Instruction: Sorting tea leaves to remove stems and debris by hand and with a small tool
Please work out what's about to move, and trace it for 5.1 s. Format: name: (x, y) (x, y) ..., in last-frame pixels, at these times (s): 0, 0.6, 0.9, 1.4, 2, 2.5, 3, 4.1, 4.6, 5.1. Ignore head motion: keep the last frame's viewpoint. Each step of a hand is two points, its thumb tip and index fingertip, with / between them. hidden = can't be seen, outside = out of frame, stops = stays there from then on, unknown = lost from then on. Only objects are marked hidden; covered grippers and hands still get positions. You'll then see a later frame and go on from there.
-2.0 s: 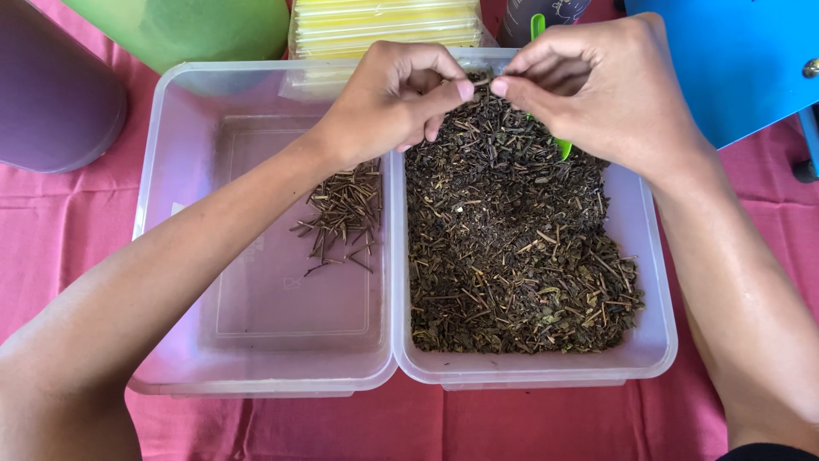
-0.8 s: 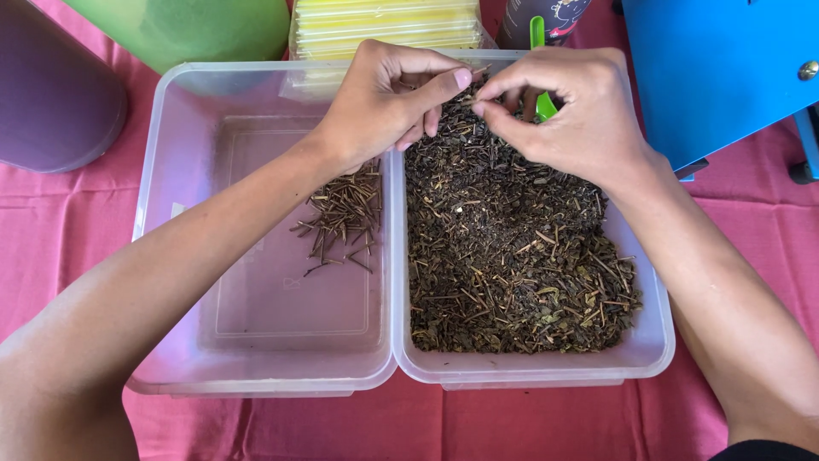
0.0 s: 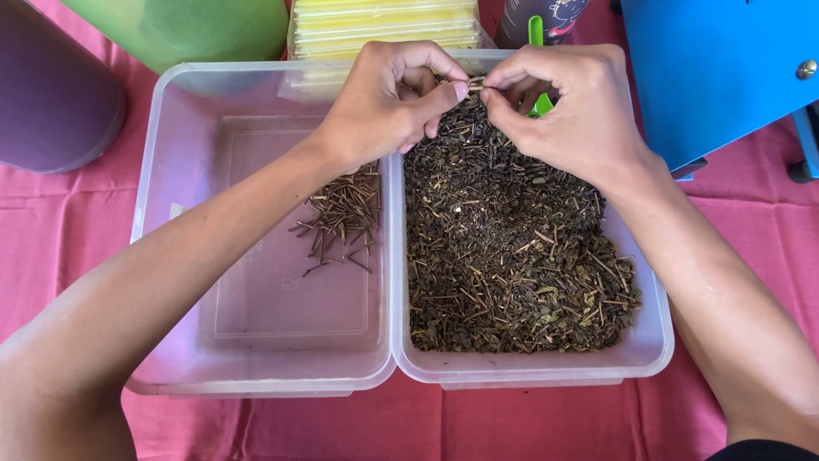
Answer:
small green plastic scoop: (540, 93) (540, 93) (540, 93) (540, 93) (540, 93) (538, 88) (571, 82) (530, 103) (533, 105) (529, 62)
small bunch of tea stems: (473, 85) (472, 86) (470, 86) (472, 90) (476, 91) (477, 88) (477, 93) (477, 100) (472, 81) (450, 46)
left hand: (471, 87)/(466, 97) (470, 90)/(463, 98) (464, 83)/(460, 90) (470, 95)/(466, 103) (478, 102)/(482, 115) (480, 96)/(476, 112) (477, 105)/(478, 111) (479, 109)/(475, 121) (474, 90)/(467, 105) (456, 58)/(443, 72)
right hand: (485, 88)/(485, 89) (476, 94)/(485, 91) (474, 99)/(482, 86) (469, 97)/(477, 90) (483, 87)/(483, 79) (517, 87)/(532, 84) (545, 48)/(552, 57) (502, 102)/(504, 102) (502, 93)/(510, 90) (541, 28)/(553, 38)

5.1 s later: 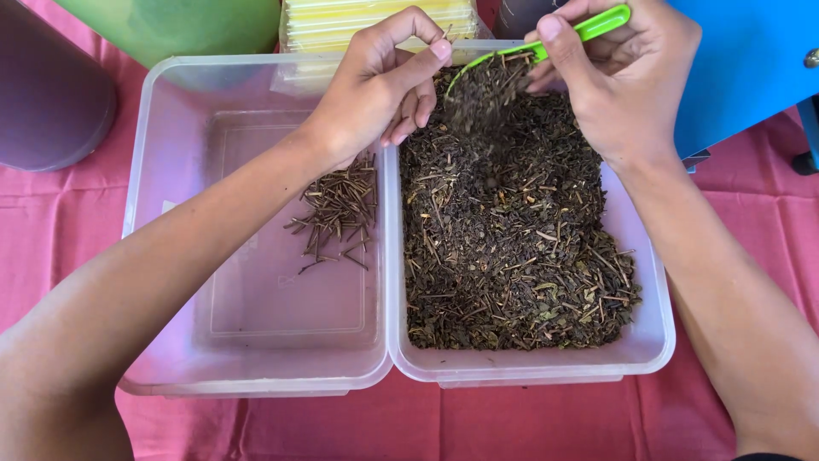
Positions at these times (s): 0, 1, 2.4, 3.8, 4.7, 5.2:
small green plastic scoop: (527, 53) (552, 79) (548, 64) (553, 48) (557, 55) (535, 49)
small bunch of tea stems: (445, 36) (452, 52) (462, 67) stops
left hand: (451, 49)/(438, 63) (459, 66)/(448, 80) (465, 80)/(451, 95) (455, 81)/(463, 92) stops
right hand: (539, 16)/(552, 27) (531, 62)/(527, 58) (530, 35)/(537, 40) (552, 11)/(545, 16) (559, 20)/outside (517, 60)/outside

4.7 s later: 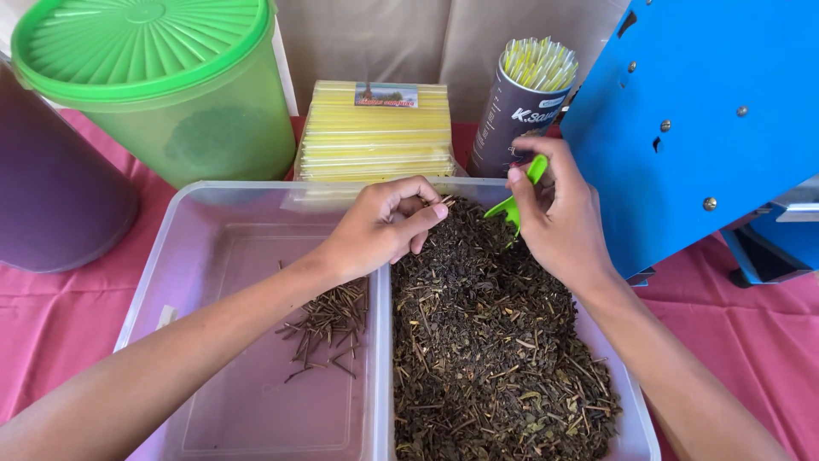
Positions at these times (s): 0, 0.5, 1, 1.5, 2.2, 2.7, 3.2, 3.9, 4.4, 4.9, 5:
small green plastic scoop: (520, 196) (502, 190) stops
small bunch of tea stems: (445, 201) (448, 200) (432, 182) (436, 188) (439, 196) (453, 215) (454, 226) (441, 224) (335, 280) hidden hidden
left hand: (439, 214)/(445, 223) (438, 214)/(447, 221) (426, 194)/(438, 206) (439, 201)/(436, 215) (434, 207)/(443, 217) (446, 222)/(456, 220) (447, 233)/(459, 226) (436, 222)/(447, 220) (332, 282)/(333, 273) (460, 236)/(435, 245) (464, 230)/(444, 246)
right hand: (519, 173)/(519, 147) (489, 198)/(506, 133) (464, 221)/(453, 199) (453, 248)/(445, 242) (467, 229)/(456, 226) (465, 225)/(459, 232) (466, 227)/(459, 231) (461, 227)/(449, 228) (353, 288)/(344, 277) (466, 223)/(472, 229) (477, 216)/(497, 227)

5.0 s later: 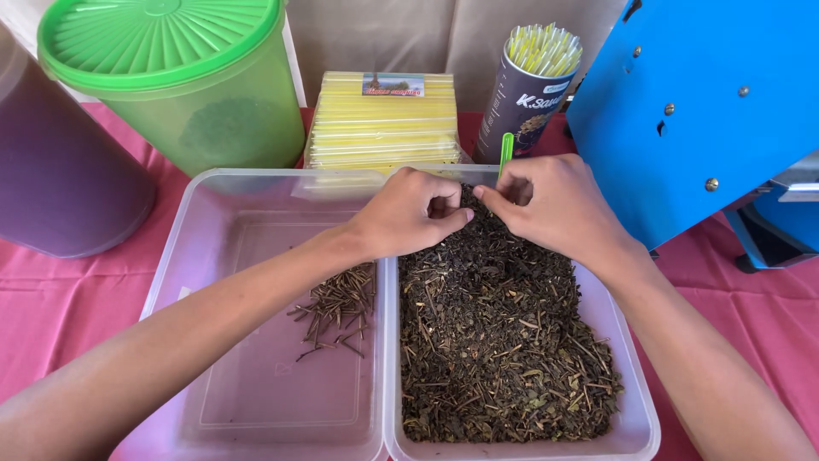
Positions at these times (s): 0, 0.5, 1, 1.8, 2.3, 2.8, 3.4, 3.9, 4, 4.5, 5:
small green plastic scoop: (505, 173) (505, 173) (505, 173) (505, 173) (505, 173) (500, 179) (513, 198) (508, 200) (508, 200) (514, 203) (515, 202)
right hand: (481, 198)/(500, 208) (450, 243)/(466, 232) (470, 217)/(468, 208) (497, 194)/(523, 221) (502, 193)/(517, 196) (494, 200)/(503, 195) (497, 202)/(508, 185) (494, 199)/(498, 196) (493, 199)/(497, 198) (487, 203)/(493, 197) (487, 198)/(503, 202)

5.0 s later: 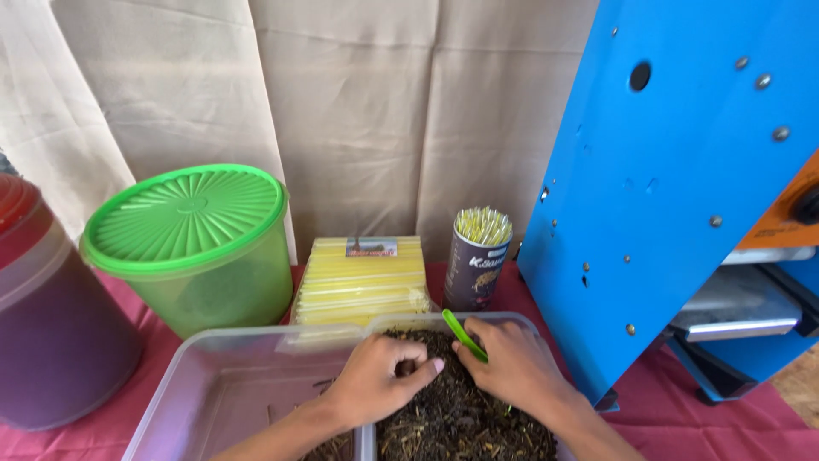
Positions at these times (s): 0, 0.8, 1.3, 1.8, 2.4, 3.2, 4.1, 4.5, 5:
left hand: (442, 367)/(416, 393) (442, 362)/(412, 384) (440, 365)/(409, 388) (438, 365)/(409, 388) (432, 366)/(411, 395) (437, 368)/(407, 393) (418, 354)/(431, 345) (424, 362)/(427, 357) (427, 363)/(430, 358)
right hand: (453, 346)/(468, 349) (452, 345)/(465, 348) (451, 347)/(466, 352) (451, 343)/(478, 358) (455, 341)/(465, 351) (451, 342)/(466, 350) (449, 353)/(442, 341) (445, 376)/(438, 367) (449, 368)/(440, 360)

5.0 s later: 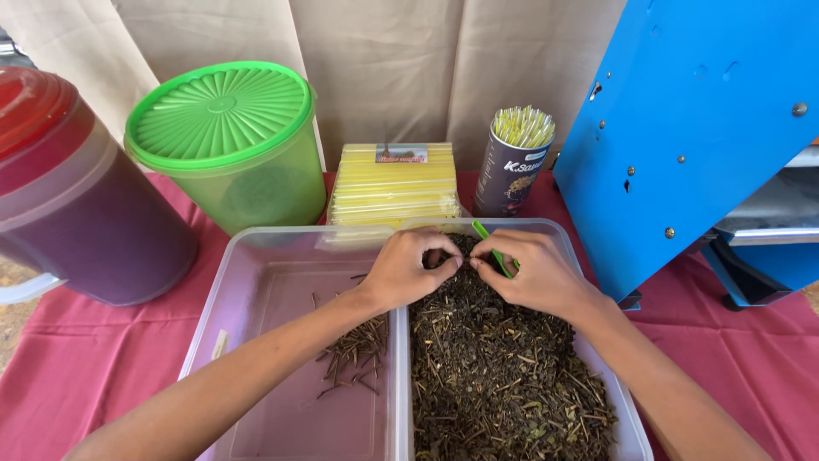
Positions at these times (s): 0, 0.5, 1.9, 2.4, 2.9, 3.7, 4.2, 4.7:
thin brown tea stem: (466, 259) (466, 260) (469, 266) (467, 265) (468, 261) (471, 262) (464, 261) (450, 249)
right hand: (479, 265)/(470, 258) (481, 266)/(468, 258) (478, 270)/(469, 266) (477, 272)/(468, 265) (479, 266)/(470, 261) (483, 261)/(473, 259) (497, 247)/(496, 241) (497, 254)/(479, 245)

